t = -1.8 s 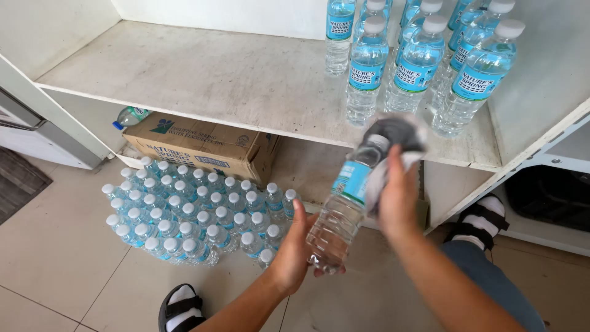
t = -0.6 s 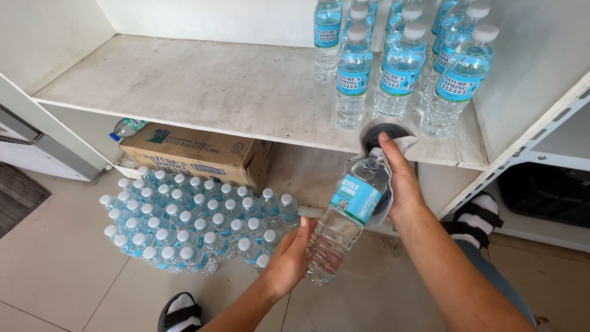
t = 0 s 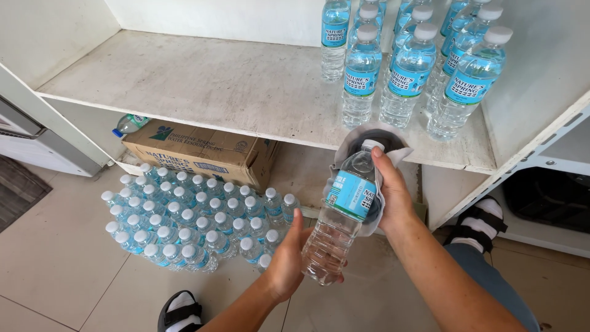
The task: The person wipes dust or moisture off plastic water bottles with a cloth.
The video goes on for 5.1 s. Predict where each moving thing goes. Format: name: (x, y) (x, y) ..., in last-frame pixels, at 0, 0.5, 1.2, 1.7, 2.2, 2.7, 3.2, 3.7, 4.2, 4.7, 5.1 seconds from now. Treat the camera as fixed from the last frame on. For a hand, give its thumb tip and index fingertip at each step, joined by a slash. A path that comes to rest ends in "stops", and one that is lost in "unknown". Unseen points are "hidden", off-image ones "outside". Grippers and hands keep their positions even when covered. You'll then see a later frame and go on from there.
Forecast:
clear water bottle with blue label: (343, 214) (328, 203) (344, 217) (345, 219) (341, 220) (361, 248) (336, 211) (309, 182) (343, 216) (342, 213) (290, 191)
gray and white cloth: (373, 166) (366, 159) (381, 160) (381, 161) (383, 164) (407, 176) (373, 148) (295, 240) (375, 158) (375, 156) (283, 257)
left hand: (294, 210)/(342, 235) (295, 209)/(326, 233) (335, 238)/(315, 217) (341, 242)/(334, 238) (344, 251)/(313, 220) (329, 249)/(353, 262) (321, 227)/(334, 231) (296, 242)/(302, 214) (323, 226)/(335, 231) (304, 213)/(346, 237) (250, 201)/(293, 207)
right hand: (379, 149)/(359, 155) (380, 160)/(352, 141) (370, 156)/(371, 148) (369, 157)/(372, 147) (361, 167)/(377, 147) (448, 176)/(384, 156) (375, 149)/(371, 130) (297, 286)/(286, 242) (371, 152)/(366, 145) (381, 150)/(372, 144) (297, 292)/(282, 239)

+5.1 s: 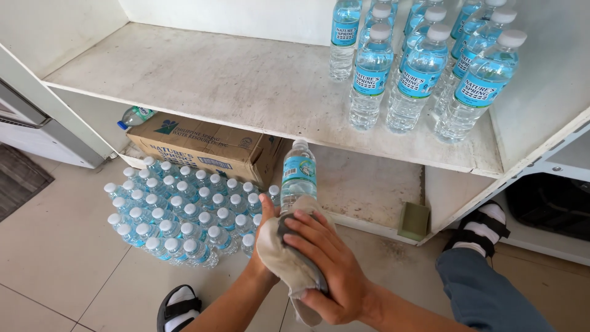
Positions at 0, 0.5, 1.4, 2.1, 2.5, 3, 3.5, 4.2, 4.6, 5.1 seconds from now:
clear water bottle with blue label: (298, 189) (341, 211) (307, 186) (345, 220) (350, 224) (308, 184) (330, 214) (343, 221) (332, 217) (347, 228)
gray and white cloth: (291, 254) (365, 168) (311, 224) (377, 171) (394, 166) (305, 234) (358, 178) (381, 164) (369, 178) (382, 169)
left hand: (257, 198)/(300, 205) (303, 210)/(329, 220) (260, 200)/(312, 205) (311, 221)/(332, 233) (298, 210)/(351, 246) (255, 203)/(303, 199) (299, 214)/(324, 234) (331, 229)/(326, 234) (339, 254)/(305, 209) (342, 251)/(343, 243)
right hand: (304, 290)/(290, 236) (368, 158)/(367, 147) (313, 260)/(310, 207) (372, 164)/(368, 157) (391, 155)/(383, 152) (313, 261)/(304, 211) (343, 184)/(362, 145) (372, 162)/(367, 156) (348, 178)/(370, 157) (380, 166)/(366, 162)

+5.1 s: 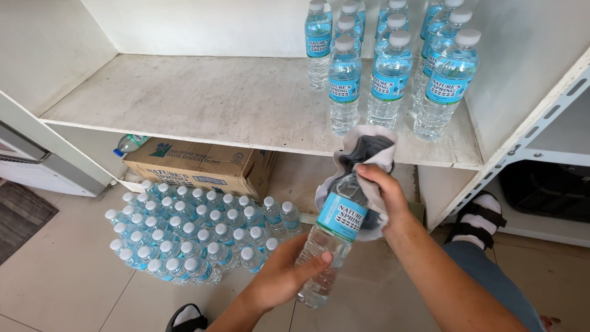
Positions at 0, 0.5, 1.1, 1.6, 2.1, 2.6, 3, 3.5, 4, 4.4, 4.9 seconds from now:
clear water bottle with blue label: (335, 232) (313, 225) (308, 230) (327, 231) (319, 224) (281, 199) (312, 216) (346, 228) (311, 214) (306, 195) (328, 217)
gray and white cloth: (364, 171) (322, 183) (317, 190) (362, 172) (349, 186) (283, 263) (336, 190) (385, 167) (310, 209) (298, 228) (372, 173)
left hand: (328, 256)/(332, 247) (283, 221)/(317, 246) (269, 217)/(315, 232) (283, 226)/(322, 244) (286, 229)/(319, 238) (244, 209)/(297, 215) (303, 227)/(314, 239) (304, 223)/(343, 245) (270, 219)/(300, 232) (258, 218)/(290, 237) (305, 231)/(301, 218)
right hand: (361, 169)/(348, 166) (317, 204)/(328, 160) (310, 215)/(316, 166) (349, 169)/(347, 163) (348, 168)/(333, 172) (298, 293)/(277, 238) (321, 200)/(327, 176) (376, 158)/(371, 156) (310, 236)/(314, 181) (309, 261)/(294, 206) (356, 163)/(354, 154)

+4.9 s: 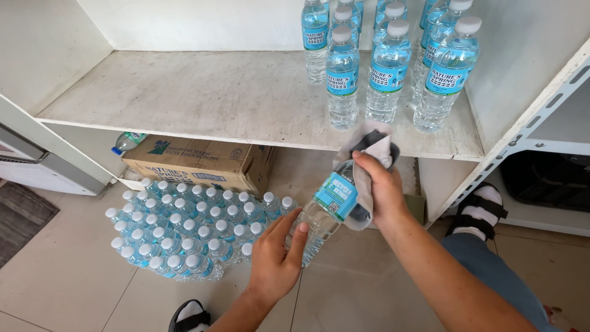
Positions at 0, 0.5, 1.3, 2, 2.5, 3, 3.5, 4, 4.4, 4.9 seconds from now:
clear water bottle with blue label: (327, 210) (340, 220) (302, 213) (332, 219) (334, 219) (337, 221) (337, 221) (325, 217) (307, 190) (338, 221)
gray and white cloth: (371, 164) (384, 161) (305, 212) (375, 164) (373, 164) (375, 163) (374, 163) (343, 167) (299, 223) (374, 155)
left hand: (304, 225)/(300, 211) (298, 211)/(345, 247) (277, 215)/(304, 233) (313, 232)/(317, 241) (315, 232)/(320, 241) (316, 233)/(318, 245) (316, 232)/(320, 245) (308, 225)/(317, 239) (283, 226)/(298, 235) (311, 229)/(325, 247)
right hand: (354, 155)/(352, 146) (378, 149)/(370, 146) (307, 232)/(302, 189) (361, 153)/(361, 153) (365, 152)/(360, 151) (370, 151)/(363, 153) (375, 149)/(365, 146) (334, 180)/(352, 138) (303, 254)/(292, 198) (363, 151)/(367, 139)

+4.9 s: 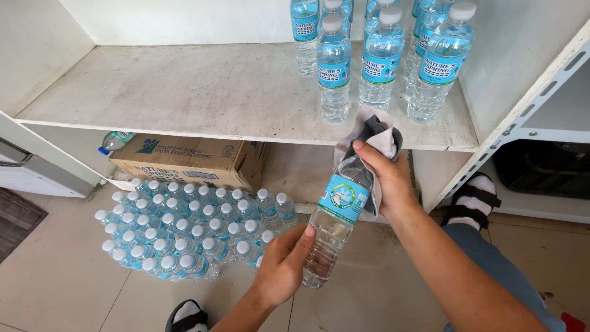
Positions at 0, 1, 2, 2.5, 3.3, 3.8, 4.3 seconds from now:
clear water bottle with blue label: (336, 218) (340, 223) (334, 238) (332, 240) (328, 237) (328, 237) (343, 257)
gray and white cloth: (371, 149) (380, 150) (364, 167) (359, 170) (350, 178) (349, 178) (360, 171)
left hand: (309, 227)/(323, 244) (318, 234)/(323, 241) (342, 279)/(316, 241) (344, 279)/(317, 245) (335, 273)/(308, 232) (336, 274)/(305, 230) (345, 298)/(350, 258)
right hand: (359, 145)/(364, 133) (368, 139)/(366, 138) (375, 151)/(351, 142) (346, 162)/(348, 155) (332, 199)/(336, 163) (331, 185)/(345, 159) (342, 176)/(345, 154)

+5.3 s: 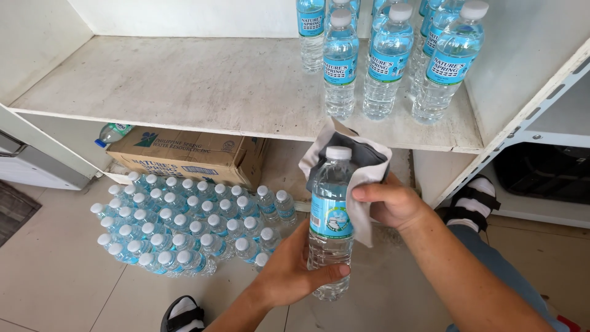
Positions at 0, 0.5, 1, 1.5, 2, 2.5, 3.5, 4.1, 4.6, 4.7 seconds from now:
clear water bottle with blue label: (331, 228) (337, 238) (325, 224) (323, 222) (327, 217) (332, 218) (306, 193) (310, 193) stops
gray and white cloth: (355, 171) (360, 167) (342, 176) (339, 180) (350, 175) (355, 170) (332, 194) (338, 197) stops
left hand: (347, 271)/(334, 225) (353, 279)/(336, 232) (343, 262)/(320, 225) (345, 260)/(318, 228) (337, 251)/(331, 235) (339, 253)/(332, 232) (314, 225)/(302, 210) (317, 227)/(303, 211) (321, 231)/(303, 211) (322, 231)/(303, 212)
right hand: (359, 193)/(339, 162) (354, 176)/(348, 153) (341, 185)/(329, 168) (329, 191)/(328, 166) (342, 178)/(337, 163) (352, 162)/(347, 154) (320, 193)/(313, 182) (331, 194)/(322, 186) (324, 198)/(317, 184) (329, 197)/(318, 186)

